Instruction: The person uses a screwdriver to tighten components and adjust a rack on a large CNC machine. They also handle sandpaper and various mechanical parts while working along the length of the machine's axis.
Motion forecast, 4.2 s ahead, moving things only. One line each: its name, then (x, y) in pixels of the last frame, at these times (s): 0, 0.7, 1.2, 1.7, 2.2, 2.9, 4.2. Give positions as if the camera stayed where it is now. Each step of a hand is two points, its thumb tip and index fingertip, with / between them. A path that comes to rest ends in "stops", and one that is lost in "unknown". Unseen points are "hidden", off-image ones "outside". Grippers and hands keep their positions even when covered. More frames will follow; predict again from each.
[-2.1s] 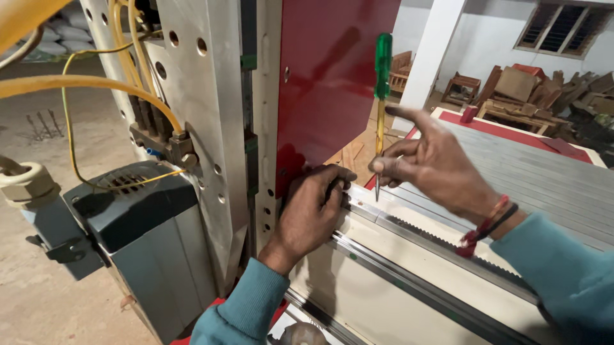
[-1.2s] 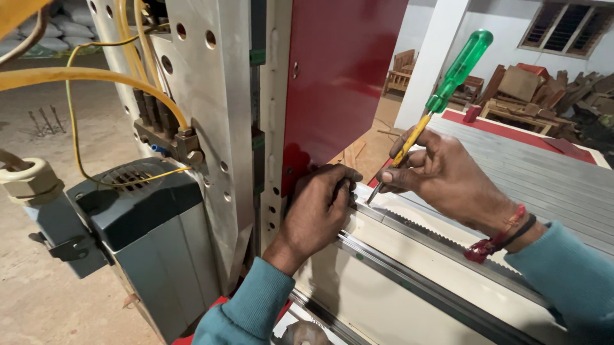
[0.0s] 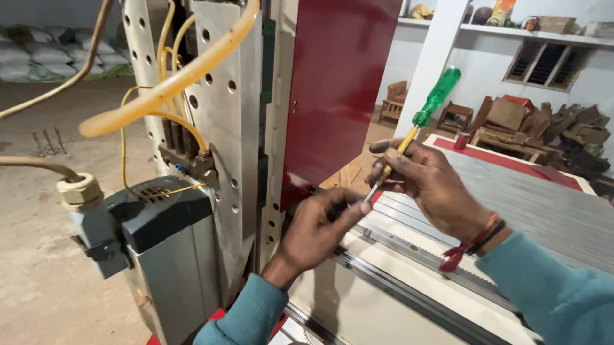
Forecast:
green-handled screwdriver with yellow shaft: (414, 131) (395, 182) (405, 182) (416, 181) (399, 253) (393, 188) (391, 199)
left hand: (367, 200)/(366, 200) (402, 174)/(405, 175) (400, 169)/(400, 174) (408, 171)/(398, 167) (402, 279)/(390, 244) (363, 273)/(363, 240) (360, 232)/(355, 206)
right hand: (387, 161)/(370, 159) (407, 180)/(391, 199) (407, 184)/(399, 190) (418, 181)/(430, 189) (410, 248)/(421, 238) (425, 162)/(409, 165) (428, 187)/(398, 184)

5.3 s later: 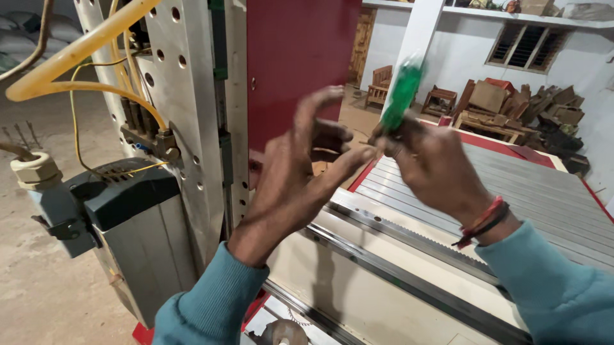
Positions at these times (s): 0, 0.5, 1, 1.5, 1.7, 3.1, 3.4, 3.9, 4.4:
green-handled screwdriver with yellow shaft: (389, 129) (363, 120) (353, 127) (351, 127) (354, 126) (369, 124) (355, 152) (389, 134) (361, 158)
left hand: (360, 157)/(344, 110) (313, 197)/(330, 181) (327, 190)/(336, 191) (334, 190)/(340, 193) (337, 191)/(338, 190) (316, 197)/(339, 180) (314, 195)/(334, 182) (312, 195)/(337, 180) (310, 200)/(336, 189)
right hand: (382, 147)/(382, 140) (349, 140)/(346, 135) (342, 146)/(343, 144) (336, 153)/(342, 148) (344, 151)/(340, 142) (352, 146)/(355, 145) (350, 178)/(341, 177) (357, 156)/(365, 156) (339, 182)/(336, 178)

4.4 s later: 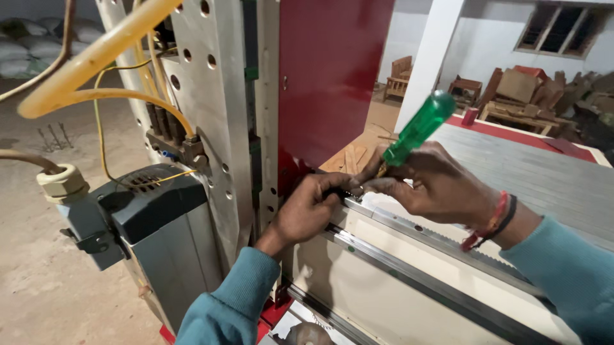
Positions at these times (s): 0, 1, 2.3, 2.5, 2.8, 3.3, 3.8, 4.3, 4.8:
green-handled screwdriver with yellow shaft: (391, 159) (351, 144) (452, 136) (432, 135) (439, 128) (452, 143) (457, 135) (459, 147) (489, 173)
left hand: (334, 202)/(360, 190) (340, 201)/(357, 190) (343, 204)/(368, 184) (345, 206)/(369, 185) (355, 204)/(376, 189) (412, 216)/(398, 215) (396, 197)/(402, 201) (384, 209)/(405, 207) (383, 208)/(403, 206)
right hand: (368, 185)/(364, 180) (346, 178)/(364, 180) (418, 173)/(421, 169) (408, 175)/(407, 171) (412, 168)/(407, 160) (424, 166)/(423, 175) (425, 170)/(418, 171) (427, 195)/(419, 188) (454, 187)/(439, 191)

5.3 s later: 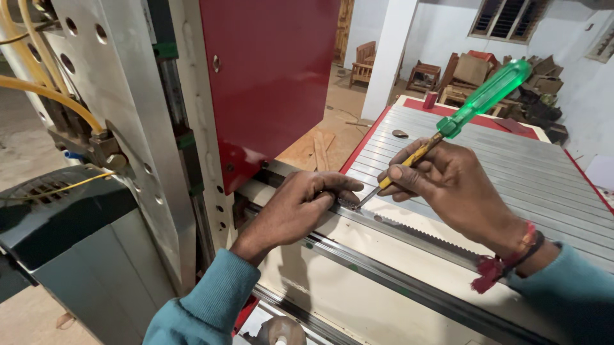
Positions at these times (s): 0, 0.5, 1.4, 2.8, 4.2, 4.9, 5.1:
green-handled screwdriver with yellow shaft: (441, 134) (427, 129) (421, 161) (304, 255) (520, 113) outside outside
left hand: (328, 200)/(356, 187) (341, 204)/(358, 194) (335, 205)/(356, 197) (337, 204)/(348, 194) (353, 217)/(339, 205) (515, 245)/(516, 240) (539, 266)/(537, 262)
right hand: (393, 173)/(388, 169) (386, 176)/(385, 160) (391, 172)/(386, 185) (351, 219)/(333, 206) (466, 138)/(458, 144) (584, 220)/(562, 223) outside/(608, 230)

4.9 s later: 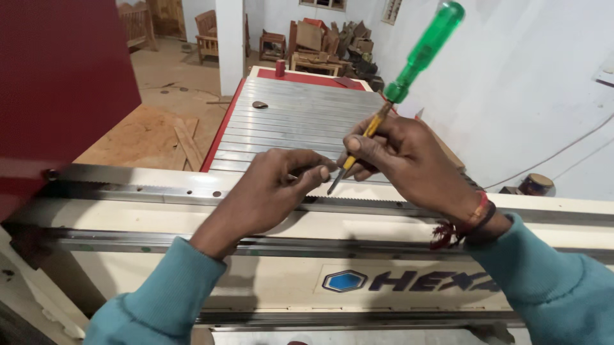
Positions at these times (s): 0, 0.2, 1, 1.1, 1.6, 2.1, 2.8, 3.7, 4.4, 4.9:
green-handled screwdriver with yellow shaft: (391, 100) (422, 99) (439, 117) (441, 117) (410, 130) (381, 97) (395, 120) (355, 110) (374, 177) (386, 123)
left hand: (323, 174)/(327, 169) (343, 185)/(346, 182) (353, 195)/(361, 192) (353, 195)/(360, 193) (352, 189)/(361, 187) (295, 184)/(298, 174) (302, 204)/(302, 188) (297, 205)/(301, 189) stops
right hand: (359, 140)/(351, 146) (384, 140)/(379, 144) (405, 154)/(401, 157) (405, 153)/(400, 157) (387, 165)/(392, 164) (343, 134)/(339, 138) (349, 156)/(345, 156) (328, 150)/(325, 159) (336, 194)/(328, 190) (343, 157)/(335, 163)

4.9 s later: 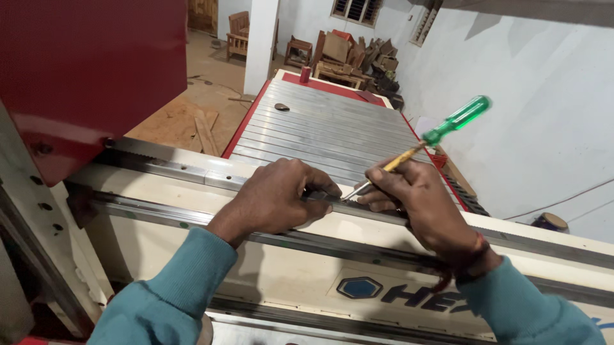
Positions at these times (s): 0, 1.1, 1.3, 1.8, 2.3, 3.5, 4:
green-handled screwdriver with yellow shaft: (423, 145) (436, 137) (427, 142) (523, 143) (549, 160) (532, 164) (543, 152)
left hand: (324, 213)/(332, 197) (339, 205)/(343, 188) (343, 196)/(334, 192) (330, 197)/(322, 193) (351, 216)/(344, 197) (365, 217)/(342, 208) (351, 218)/(349, 199)
right hand: (376, 172)/(367, 177) (383, 162)/(374, 166) (377, 168)/(370, 169) (466, 168)/(455, 172) (485, 191)/(477, 193) (471, 195)/(461, 196) (457, 183)/(451, 181)

